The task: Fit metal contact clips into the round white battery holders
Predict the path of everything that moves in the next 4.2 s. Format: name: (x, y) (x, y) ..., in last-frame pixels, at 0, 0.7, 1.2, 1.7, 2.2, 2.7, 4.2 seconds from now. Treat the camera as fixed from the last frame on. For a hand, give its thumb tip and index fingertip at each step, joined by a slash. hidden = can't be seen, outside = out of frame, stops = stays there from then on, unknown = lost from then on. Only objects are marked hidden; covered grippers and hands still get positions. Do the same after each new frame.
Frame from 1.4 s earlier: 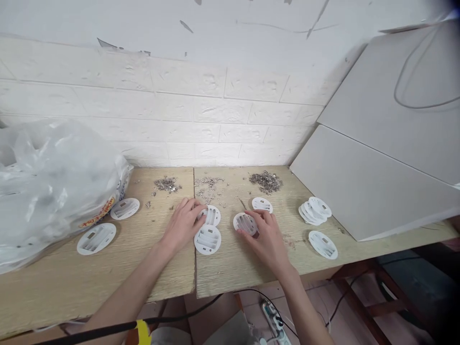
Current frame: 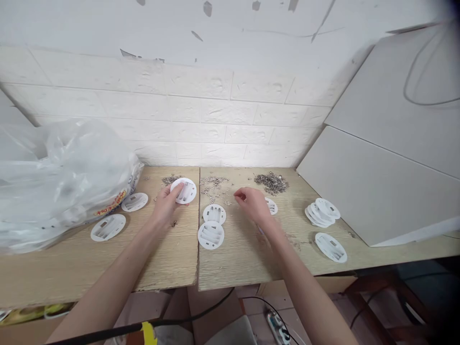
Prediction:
round white battery holder: (184, 191) (186, 194) (193, 195) (202, 197) (201, 196) (201, 196) (207, 196)
small metal contact clip: hidden hidden (214, 182) (210, 187) (208, 187) (209, 185) (209, 191)
left hand: (187, 183)/(188, 184) (195, 189)/(192, 187) (199, 192)/(200, 186) (203, 194)/(204, 187) (206, 190)/(207, 186) (204, 187)/(209, 187) (209, 190)/(214, 191)
right hand: (237, 196)/(233, 198) (221, 192)/(218, 196) (214, 184)/(214, 183) (213, 186)/(211, 186) (212, 189)/(207, 190) (211, 187)/(209, 185) (210, 191)/(209, 191)

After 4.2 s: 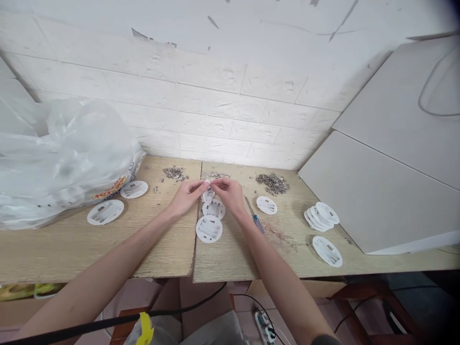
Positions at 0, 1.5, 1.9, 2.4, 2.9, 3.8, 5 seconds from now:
left hand: (211, 184)/(215, 185) (205, 180)/(209, 186) (206, 182)/(210, 187) (204, 180)/(207, 185) (205, 181)/(209, 186) (215, 197)/(219, 185) (215, 197)/(217, 183)

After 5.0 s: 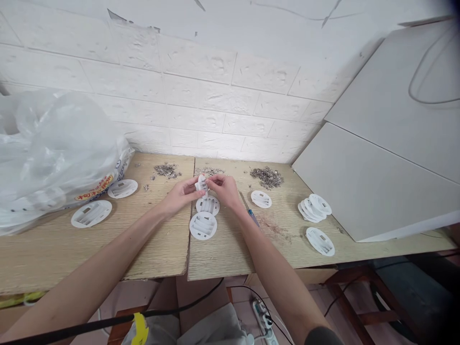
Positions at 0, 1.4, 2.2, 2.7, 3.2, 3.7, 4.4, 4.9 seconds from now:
round white battery holder: (201, 185) (193, 194) (201, 184) (204, 187) (203, 187) (201, 180) (193, 178) (190, 178)
blue-handled screwdriver: (251, 213) (251, 213) (251, 213) (251, 213) (251, 213) (251, 213) (244, 202) (220, 187)
left hand: (207, 193)/(210, 178) (203, 182)/(199, 183) (206, 193)/(203, 168) (209, 195)/(205, 172) (208, 194)/(206, 176) (206, 187)/(204, 170) (186, 169)/(194, 172) (183, 168)/(192, 176)
right hand: (207, 181)/(206, 184) (202, 179)/(203, 182) (210, 180)/(210, 183) (208, 179)/(210, 184) (208, 180)/(208, 187) (209, 176)/(206, 179) (245, 205)/(247, 211) (221, 180)/(219, 182)

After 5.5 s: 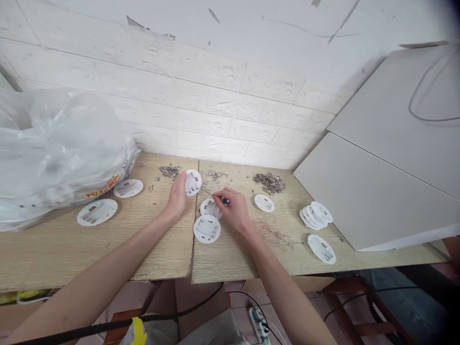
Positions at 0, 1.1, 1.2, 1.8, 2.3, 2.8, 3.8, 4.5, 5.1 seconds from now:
round white battery holder: (192, 182) (194, 183) (194, 184) (197, 184) (197, 185) (195, 182) (209, 191) (238, 229) (233, 242)
blue-handled screwdriver: (218, 197) (218, 199) (218, 199) (217, 201) (214, 202) (221, 196) (224, 199) (273, 182) (274, 184)
left hand: (185, 169)/(193, 179) (188, 170)/(199, 181) (189, 170)/(199, 181) (195, 177)/(200, 184) (195, 178)/(200, 185) (186, 171)/(196, 177) (210, 191)/(211, 189) (233, 217)/(232, 219) (234, 234)/(237, 239)
right hand: (215, 196)/(211, 199) (215, 197)/(210, 200) (215, 198)/(210, 200) (213, 199)/(209, 202) (212, 198)/(207, 202) (215, 193)/(212, 197) (218, 193)/(213, 191) (265, 178)/(256, 181) (268, 180)/(260, 184)

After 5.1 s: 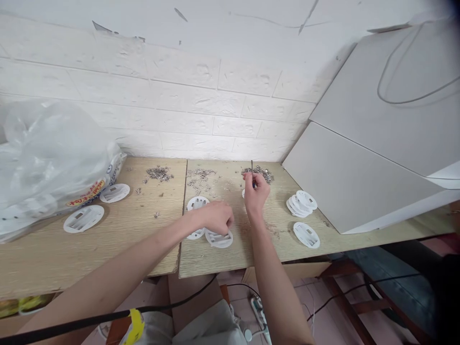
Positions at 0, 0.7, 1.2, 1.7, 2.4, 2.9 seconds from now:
round white battery holder: (219, 236) (222, 236) (199, 194) (190, 190) (189, 187) (196, 186)
blue-handled screwdriver: (253, 177) (253, 176) (247, 174) (243, 175) (234, 182) (210, 193)
left hand: (220, 228)/(223, 233) (227, 229)/(230, 231) (200, 190)/(200, 186) (186, 186)/(188, 185) (184, 185)/(186, 183) (190, 188)/(194, 181)
right hand: (250, 174)/(244, 178) (249, 174)/(242, 177) (244, 174)/(237, 178) (239, 175)/(233, 180) (225, 178)/(221, 184) (207, 192)/(205, 191)

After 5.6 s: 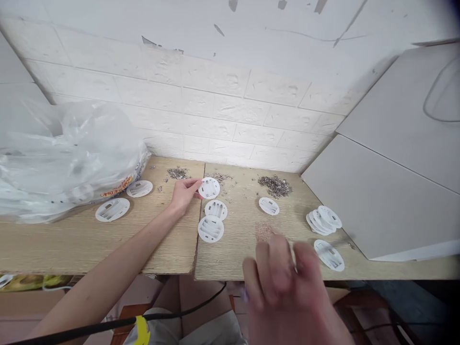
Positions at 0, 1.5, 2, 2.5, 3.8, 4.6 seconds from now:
round white battery holder: (209, 188) hidden hidden (326, 217) hidden hidden
blue-handled screwdriver: hidden hidden hidden (343, 219) (276, 208) (266, 204)
left hand: (205, 181)/(205, 181) (215, 203)/(215, 201) (216, 201)/(213, 202) stops

